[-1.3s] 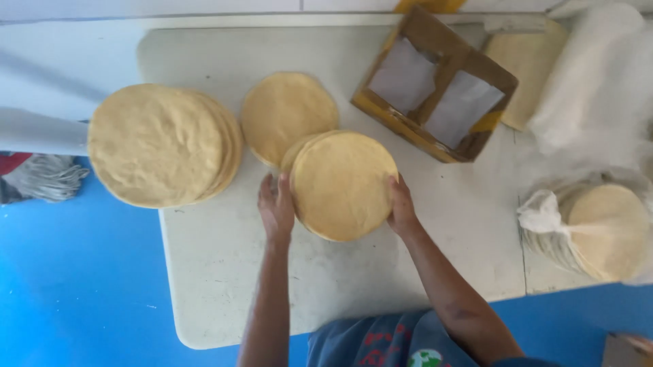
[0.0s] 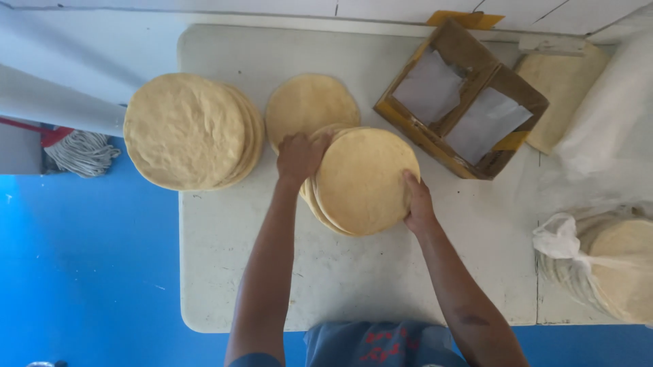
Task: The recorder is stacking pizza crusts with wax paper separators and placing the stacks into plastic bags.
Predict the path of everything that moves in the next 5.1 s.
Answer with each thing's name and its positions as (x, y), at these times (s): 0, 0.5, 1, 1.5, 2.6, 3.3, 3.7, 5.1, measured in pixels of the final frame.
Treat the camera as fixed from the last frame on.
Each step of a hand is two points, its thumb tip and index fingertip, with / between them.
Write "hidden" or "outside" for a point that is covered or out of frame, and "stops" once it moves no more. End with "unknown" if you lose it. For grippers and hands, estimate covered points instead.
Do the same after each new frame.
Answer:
stack of pizza crusts: (362, 180) (356, 178) (345, 153) (306, 219) (278, 229) stops
round pizza crust: hidden hidden hidden hidden (285, 226) (283, 222) (325, 249) (399, 246)
wax paper sheet: hidden hidden hidden hidden (483, 117) (407, 241) (398, 256) hidden
left hand: (332, 136)/(308, 144) (329, 120)/(314, 126) (317, 96)/(294, 106) (239, 204)/(262, 200) (421, 325)/(431, 298) (263, 221)/(220, 202) (294, 231)/(281, 216) (392, 259)/(390, 233)
right hand: (405, 174)/(401, 168) (403, 169)/(387, 165) (397, 145)/(380, 147) (360, 209)/(353, 190) (450, 126)/(448, 121) (382, 269)/(390, 243) (375, 272)/(391, 244) (482, 131)/(486, 126)

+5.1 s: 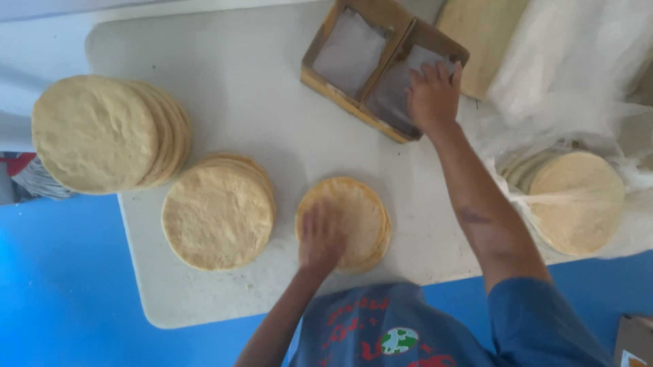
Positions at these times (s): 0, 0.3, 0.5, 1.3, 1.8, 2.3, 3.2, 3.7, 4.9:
round pizza crust: (342, 222) (353, 229) (355, 236) (301, 251) (256, 292) (330, 254) (350, 238) stops
round pizza crust: (216, 218) (216, 218) (216, 218) (216, 218) (216, 218) (216, 218) (206, 217) (209, 217) (346, 232)
wax paper sheet: (410, 87) (421, 85) (432, 85) (366, 77) (373, 159) hidden hidden hidden hidden
wax paper sheet: hidden hidden hidden hidden hidden hidden (360, 93) (344, 231) hidden
two-compartment cardboard box: (384, 67) (384, 67) (384, 67) (399, 91) (401, 101) stops
left hand: (346, 236)/(338, 210) (339, 218)/(319, 189) (337, 224)/(323, 209) (272, 249)/(265, 236) (219, 295)/(211, 284) (295, 251)/(280, 235) (217, 208)/(162, 177) (180, 217)/(154, 215) (269, 216)/(244, 197)
right hand: (412, 92)/(415, 86) (397, 117)/(396, 106) (414, 115)/(402, 98) (366, 99)/(370, 100) (374, 186)/(376, 187) (397, 217)/(389, 216) (363, 118)/(358, 112) (339, 267)/(342, 249) (367, 112)/(365, 107)

